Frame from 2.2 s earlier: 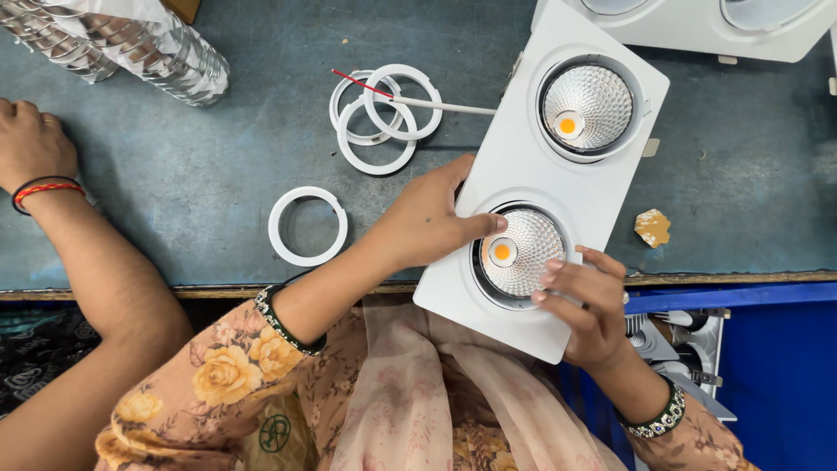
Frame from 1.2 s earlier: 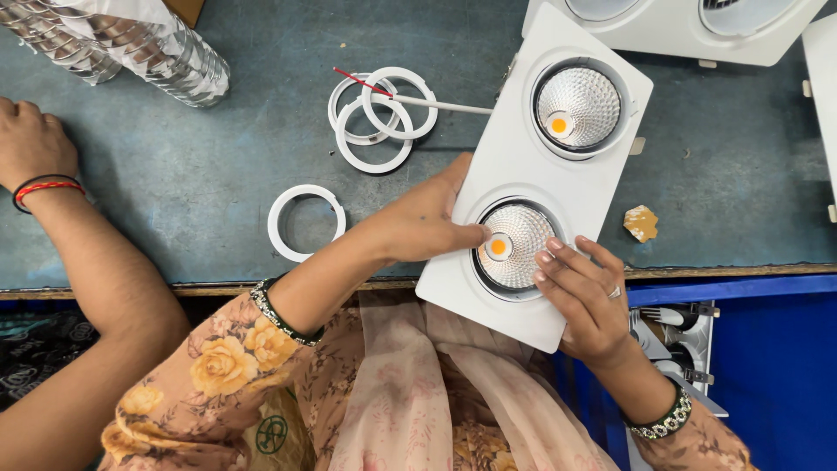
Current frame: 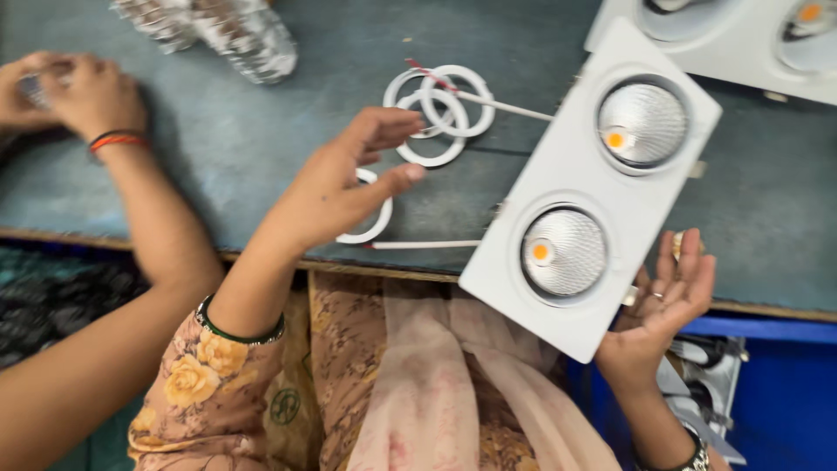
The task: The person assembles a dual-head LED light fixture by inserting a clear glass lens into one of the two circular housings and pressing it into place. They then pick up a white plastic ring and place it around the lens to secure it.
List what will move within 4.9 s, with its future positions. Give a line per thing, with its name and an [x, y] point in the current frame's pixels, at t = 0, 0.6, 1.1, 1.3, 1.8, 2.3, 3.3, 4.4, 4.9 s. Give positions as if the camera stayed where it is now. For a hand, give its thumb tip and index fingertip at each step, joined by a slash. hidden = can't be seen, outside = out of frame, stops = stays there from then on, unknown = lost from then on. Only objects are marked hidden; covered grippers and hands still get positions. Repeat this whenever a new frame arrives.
white dual-head LED fixture: [591, 188] [582, 184] [583, 185] [573, 185] [570, 185] [572, 186] [575, 183] [589, 194] [597, 193]
white plastic ring: [358, 205] [331, 172] [572, 260] [577, 261] [568, 257] [562, 255] [555, 249] [542, 254] [549, 256]
faceted silver reflector lens: [565, 251] [558, 239] [547, 246] [542, 250] [537, 248] [539, 250] [534, 239] [540, 253] [550, 258]
left hand: [418, 187]/[413, 127] [348, 196]/[314, 125] [539, 310]/[606, 189] [530, 308]/[603, 193] [530, 303]/[581, 193] [521, 303]/[575, 202] [527, 338]/[582, 171] [500, 351]/[554, 187] [510, 353]/[564, 198]
right hand: [569, 304]/[702, 261] [576, 269]/[587, 238] [546, 271]/[587, 227] [532, 277]/[579, 232] [518, 288]/[573, 242] [519, 291]/[575, 244] [521, 289]/[583, 237] [528, 304]/[525, 278] [532, 306]/[562, 284]

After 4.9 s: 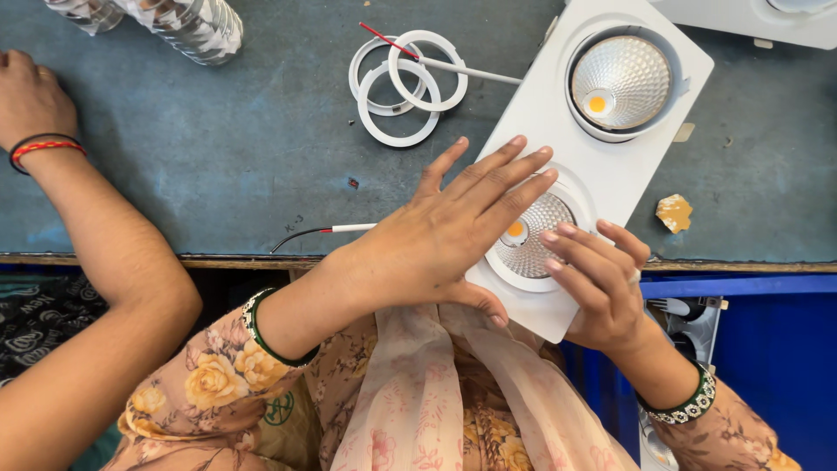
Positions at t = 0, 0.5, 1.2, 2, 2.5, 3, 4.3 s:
white dual-head LED fixture: [581, 164] [581, 143] [600, 145] [573, 162] [574, 172] [563, 164] [569, 162]
white plastic ring: [534, 235] [539, 240] [534, 237] [534, 217] [328, 86] [277, 150] [277, 150]
faceted silver reflector lens: [535, 235] [540, 241] [533, 236] [527, 222] [526, 221] [520, 218] [530, 232]
left hand: [499, 338]/[546, 172] [516, 326]/[545, 192] [510, 315]/[532, 198] [527, 279]/[543, 196] [341, 155]/[352, 133] [369, 207]/[352, 152] [522, 243]/[524, 202]
right hand: [519, 285]/[549, 262] [513, 295]/[546, 260] [513, 289]/[537, 258] [520, 250]/[611, 214] [506, 257]/[594, 212] [517, 254]/[556, 219] [499, 267]/[504, 246]

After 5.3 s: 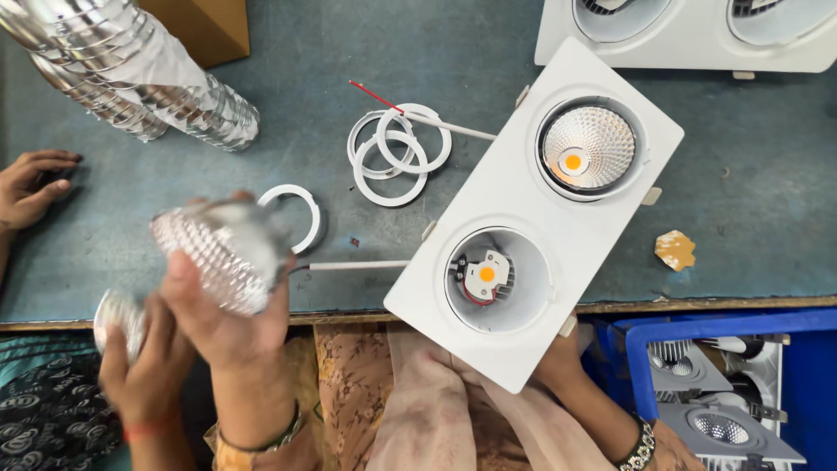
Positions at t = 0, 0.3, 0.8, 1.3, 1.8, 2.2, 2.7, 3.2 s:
faceted silver reflector lens: [220, 254] [221, 289] [209, 314] [208, 356] [444, 434] [493, 443] [484, 435] [696, 335]
left hand: [192, 262]/[218, 215] [183, 290]/[219, 253] [163, 317]/[200, 278] [152, 340]/[209, 301] [456, 436]/[461, 402] [514, 466]/[505, 421] [503, 447]/[497, 404] [515, 418]/[509, 276]
right hand: [500, 325]/[515, 293] [505, 332]/[518, 305] [508, 331]/[520, 310] [508, 329]/[520, 305] [524, 355]/[510, 337] [534, 374]/[490, 383] [537, 452]/[495, 390] [736, 334]/[659, 302]

